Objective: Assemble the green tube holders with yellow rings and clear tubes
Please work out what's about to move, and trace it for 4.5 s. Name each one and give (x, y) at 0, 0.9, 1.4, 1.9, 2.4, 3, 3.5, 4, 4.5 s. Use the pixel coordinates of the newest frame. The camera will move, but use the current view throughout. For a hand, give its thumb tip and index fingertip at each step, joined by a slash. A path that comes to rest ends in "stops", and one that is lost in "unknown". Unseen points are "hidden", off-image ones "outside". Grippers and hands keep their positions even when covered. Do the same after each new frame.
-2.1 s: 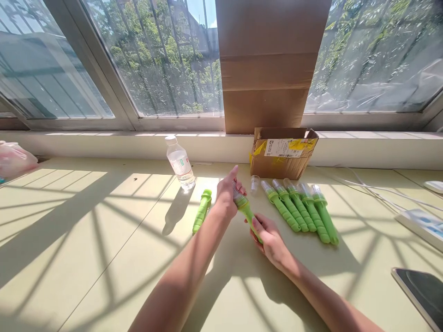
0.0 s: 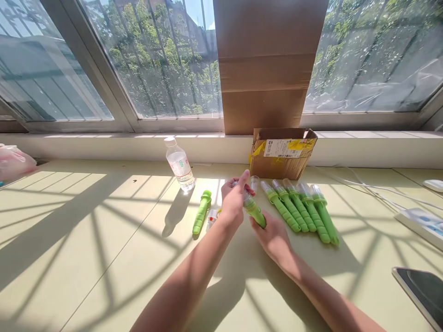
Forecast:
green holder with clear tube top: (255, 212) (254, 213) (250, 216) (253, 213) (249, 219) (250, 217) (254, 208) (264, 199) (263, 201)
left hand: (252, 169)/(246, 185) (252, 168)/(247, 187) (252, 172)/(242, 190) (254, 170)/(247, 186) (254, 178)/(241, 193) (252, 176)/(243, 190) (237, 169)/(249, 180) (260, 206)/(260, 200) (256, 204)/(253, 200)
right hand: (251, 219)/(261, 227) (249, 220)/(256, 229) (242, 229)/(254, 232) (247, 221)/(258, 230) (241, 235)/(252, 240) (242, 229)/(255, 235) (244, 222)/(253, 231) (264, 212)/(267, 200) (263, 212)/(264, 198)

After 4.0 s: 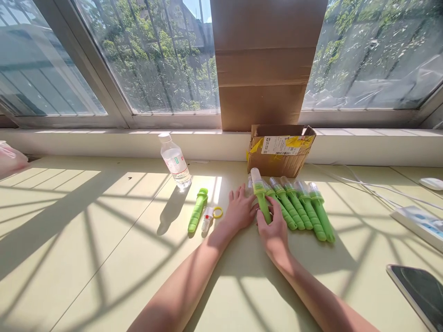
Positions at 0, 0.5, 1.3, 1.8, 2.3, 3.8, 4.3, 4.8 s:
yellow ring: (217, 213) (217, 213) (217, 213) (217, 213) (217, 213) hidden (245, 222) (249, 220)
clear plastic tube: (249, 183) (244, 185) hidden hidden hidden (249, 212) (247, 206) (247, 206)
small white insert with red button: (207, 221) (207, 221) (207, 221) (207, 221) (207, 221) hidden (251, 224) (254, 229)
left hand: (256, 204)/(257, 198) (253, 202)/(249, 198) (243, 197)/(241, 197) (238, 201)/(245, 197) (239, 200)/(244, 193) (224, 222)/(237, 217) (236, 226)/(244, 223) (229, 215)/(226, 215)
right hand: (260, 210)/(264, 198) (260, 210)/(260, 196) (261, 212)/(258, 199) (261, 217)/(254, 204) (256, 218)/(248, 208) (246, 229)/(236, 224) (243, 227)/(242, 214) (246, 223)/(252, 236)

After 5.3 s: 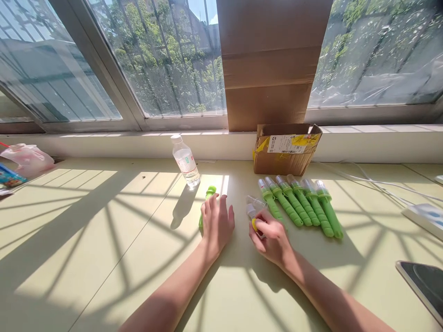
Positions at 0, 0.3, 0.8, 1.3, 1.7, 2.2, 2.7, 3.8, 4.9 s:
green tube holder: (206, 206) (216, 204) (239, 219) (241, 224) (234, 223) (229, 220) (235, 216) stops
yellow ring: (255, 225) (248, 232) (259, 221) (264, 221) (260, 222) (252, 216) (255, 211) stops
small white insert with red button: (251, 212) (252, 223) stops
left hand: (228, 207)/(226, 197) (224, 208)/(220, 199) (238, 220)/(244, 215) (242, 232)/(248, 225) (235, 228)/(243, 220) (234, 220)/(240, 215) (237, 216)/(243, 213) (242, 214)/(247, 204) (240, 214)/(245, 204)
right hand: (253, 226)/(258, 239) (251, 233)/(253, 242) (258, 218)/(254, 216) (263, 212)/(268, 227) (257, 220)/(259, 227) (251, 221)/(250, 218) (253, 216)/(255, 216) (259, 212)/(250, 201) (252, 217)/(255, 213)

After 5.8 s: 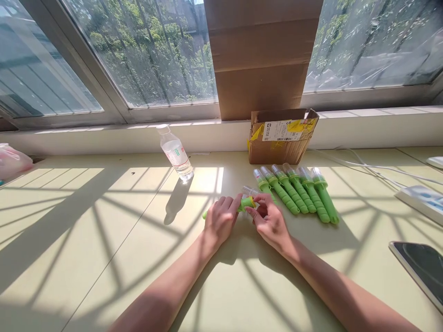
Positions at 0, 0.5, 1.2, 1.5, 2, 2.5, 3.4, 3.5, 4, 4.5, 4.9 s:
green tube holder: (230, 207) (231, 207) (239, 207) (239, 208) (241, 204) stops
left hand: (236, 205)/(241, 195) (235, 206)/(241, 194) (242, 206)/(240, 197) (241, 206)/(236, 212) (244, 208)/(241, 202) (239, 207)/(241, 201) (242, 207)/(243, 199) (242, 207)/(243, 199) (244, 208)/(242, 200) stops

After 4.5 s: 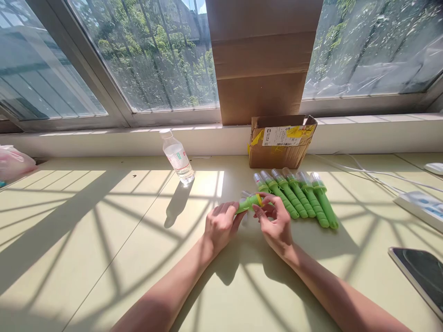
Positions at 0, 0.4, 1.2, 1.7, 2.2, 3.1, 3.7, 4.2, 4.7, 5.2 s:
right hand: (254, 207)/(262, 208) (255, 208)/(261, 209) (253, 208)/(259, 212) (254, 214)/(259, 208) (250, 212)/(260, 210) (249, 213)/(261, 210) (248, 212)/(261, 211) (248, 215)/(258, 209) (249, 213)/(256, 209) (250, 209)/(259, 206)

